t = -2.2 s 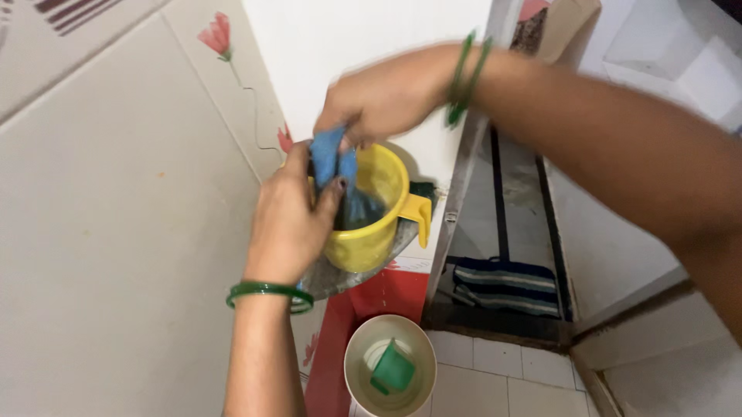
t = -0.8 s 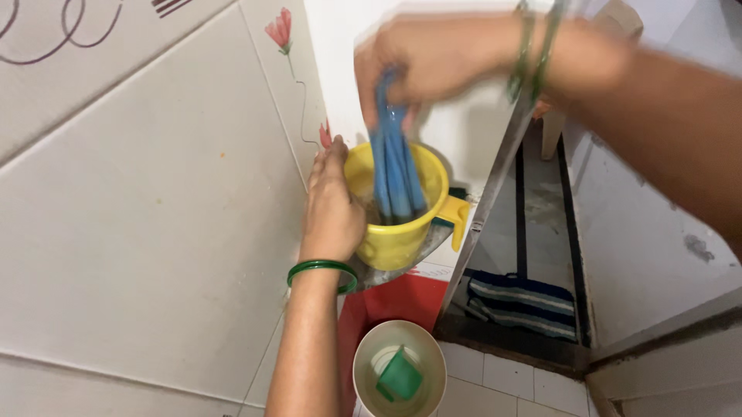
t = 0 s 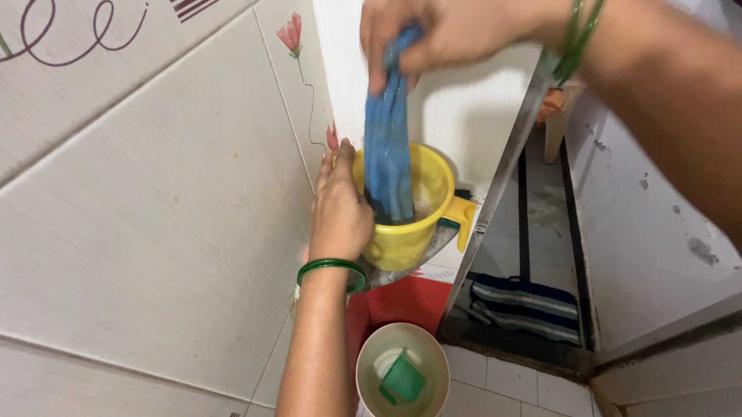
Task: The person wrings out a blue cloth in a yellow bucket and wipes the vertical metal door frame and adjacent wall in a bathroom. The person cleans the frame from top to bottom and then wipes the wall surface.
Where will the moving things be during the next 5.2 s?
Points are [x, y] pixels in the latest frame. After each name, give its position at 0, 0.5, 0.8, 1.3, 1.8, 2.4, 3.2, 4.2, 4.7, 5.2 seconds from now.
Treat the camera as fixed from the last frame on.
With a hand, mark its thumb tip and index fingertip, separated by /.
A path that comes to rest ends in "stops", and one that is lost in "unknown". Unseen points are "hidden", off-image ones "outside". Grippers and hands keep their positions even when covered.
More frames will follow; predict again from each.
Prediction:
blue cloth: [387, 133] [390, 138] [392, 141] [369, 158] [368, 122] [399, 143] [374, 180] [391, 165] [381, 191] [378, 182]
left hand: [350, 197]/[343, 143] [367, 191]/[343, 126] [405, 182]/[380, 138] [362, 145]/[333, 98] [339, 95]/[318, 52] [371, 167]/[418, 107] [352, 180]/[346, 183] [360, 171]/[356, 163] [367, 201]/[360, 192] [368, 190]/[358, 185]
right hand: [398, 81]/[378, 88] [387, 208]/[372, 195] [411, 108]/[399, 101] [388, 136]/[375, 143] [406, 90]/[361, 150] [398, 153]/[383, 152] [385, 185]/[378, 165] [393, 188]/[411, 180] [389, 204]/[392, 192] [390, 187]/[393, 184]

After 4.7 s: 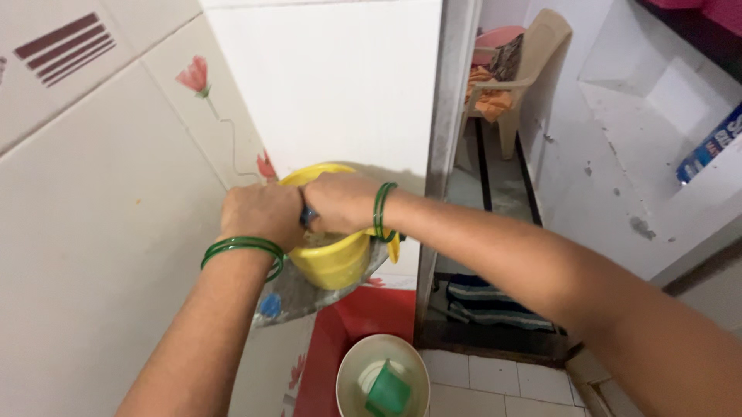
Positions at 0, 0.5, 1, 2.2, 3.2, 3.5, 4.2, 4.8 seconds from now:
blue cloth: [306, 214] [302, 207] [288, 162] [362, 162] [524, 166] [506, 157] [531, 21] outside
left hand: [293, 226]/[287, 218] [291, 215]/[284, 211] [280, 192]/[296, 154] [352, 183]/[344, 136] [522, 149]/[508, 138] [490, 152]/[479, 142] [502, 70]/[504, 33] outside
right hand: [314, 226]/[318, 214] [312, 210]/[317, 206] [305, 201]/[317, 202] [368, 185]/[366, 157] [540, 136]/[525, 144] [505, 128]/[495, 134] [566, 12]/[542, 5] outside

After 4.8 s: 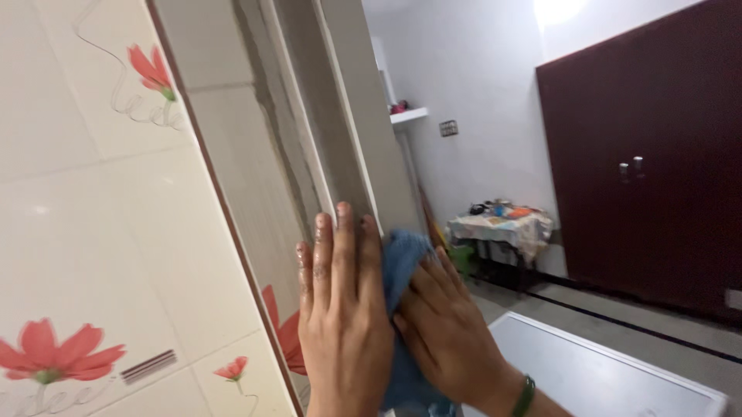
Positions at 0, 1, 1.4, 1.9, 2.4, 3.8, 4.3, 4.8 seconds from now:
blue cloth: [403, 301] [306, 60] [364, 207] [347, 152] [313, 86] hidden [357, 171] [391, 348]
left hand: [370, 276]/[360, 219] [333, 260]/[324, 199] [325, 232]/[317, 168] [326, 178]/[301, 120] [327, 180]/[299, 131] [332, 181]/[299, 130] [309, 228]/[310, 182] [319, 316]/[329, 257]
right hand: [401, 319]/[389, 282] [295, 22]/outside [362, 213]/[352, 178] [341, 123]/[323, 84] [300, 4]/outside unknown

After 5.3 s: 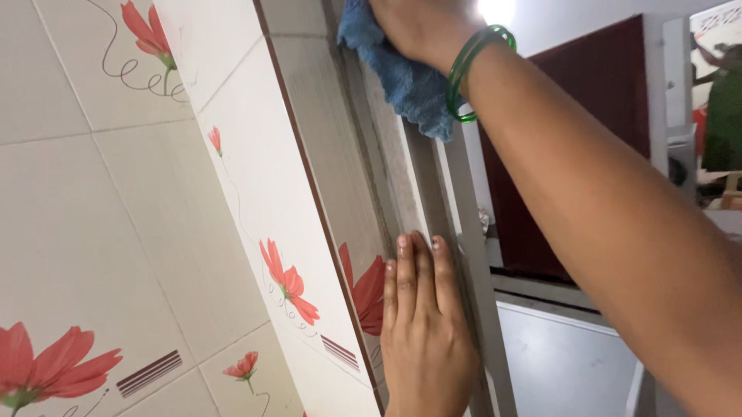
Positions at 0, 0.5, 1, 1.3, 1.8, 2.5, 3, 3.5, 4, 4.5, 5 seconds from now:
blue cloth: [403, 79] [417, 235] [408, 102] [399, 131] [447, 300] [471, 363] [447, 310] outside [452, 320] outside [510, 410]
left hand: [438, 302]/[427, 242] [455, 331]/[433, 289] [452, 330]/[444, 296] [439, 358]/[429, 298] [437, 404]/[427, 331] [454, 387]/[431, 324] [439, 414]/[407, 335] outside/[418, 350] outside/[412, 357] [470, 386]/[441, 346] [473, 388]/[444, 348]
right hand: outside/[384, 12] [405, 229]/[402, 218] [391, 65]/[401, 55] [395, 52]/[401, 67] [458, 296]/[444, 257] [470, 357]/[462, 325] [453, 306]/[446, 265] outside/[472, 383] [444, 298]/[443, 253] outside [505, 347]/[491, 316]

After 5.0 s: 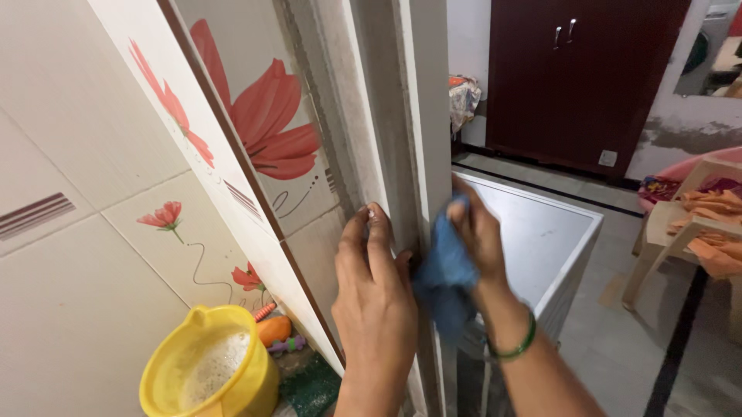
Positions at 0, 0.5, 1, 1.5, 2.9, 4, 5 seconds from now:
blue cloth: [445, 276] [447, 308] [448, 245] [448, 379] [450, 348] [457, 339] [448, 265]
left hand: [404, 254]/[374, 210] [404, 252]/[374, 210] [388, 282]/[372, 231] [425, 355]/[426, 324] [370, 357]/[381, 296] [394, 356]/[395, 298] [416, 351]/[397, 301]
right hand: [452, 214]/[446, 181] [435, 244]/[434, 227] [439, 204]/[450, 174] [471, 337]/[469, 319] [444, 354]/[457, 321] [446, 302]/[439, 290] [442, 252]/[436, 240]

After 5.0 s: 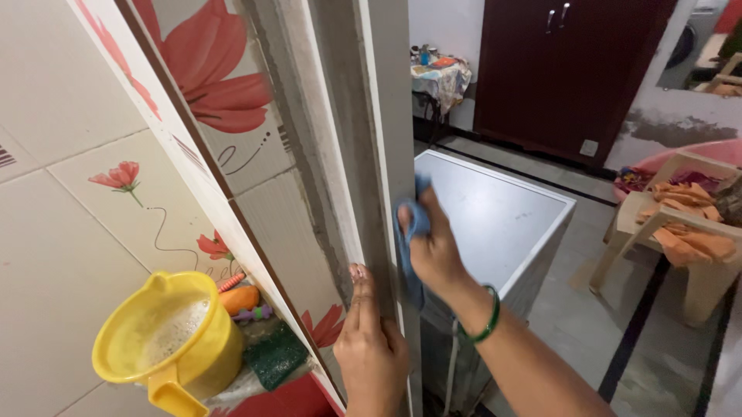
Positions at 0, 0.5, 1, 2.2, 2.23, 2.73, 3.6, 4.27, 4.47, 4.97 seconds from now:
blue cloth: [413, 237] [416, 335] [415, 277] [407, 213] [407, 215] [420, 239] [427, 115] [336, 3] [403, 34] [384, 123]
left hand: [374, 320]/[357, 270] [372, 322]/[358, 272] [365, 313]/[356, 269] [397, 253]/[337, 255] [396, 252]/[337, 258] [394, 244]/[354, 264] [377, 258]/[350, 268] [378, 258]/[337, 228] [383, 229]/[341, 210] [386, 223]/[347, 204]
right hand: [407, 224]/[402, 212] [405, 308]/[399, 285] [398, 260]/[399, 233] [408, 250]/[397, 198] [409, 251]/[399, 200] [415, 238]/[404, 227] [412, 117]/[418, 38] outside [389, 44]/outside [379, 160]/[388, 135]

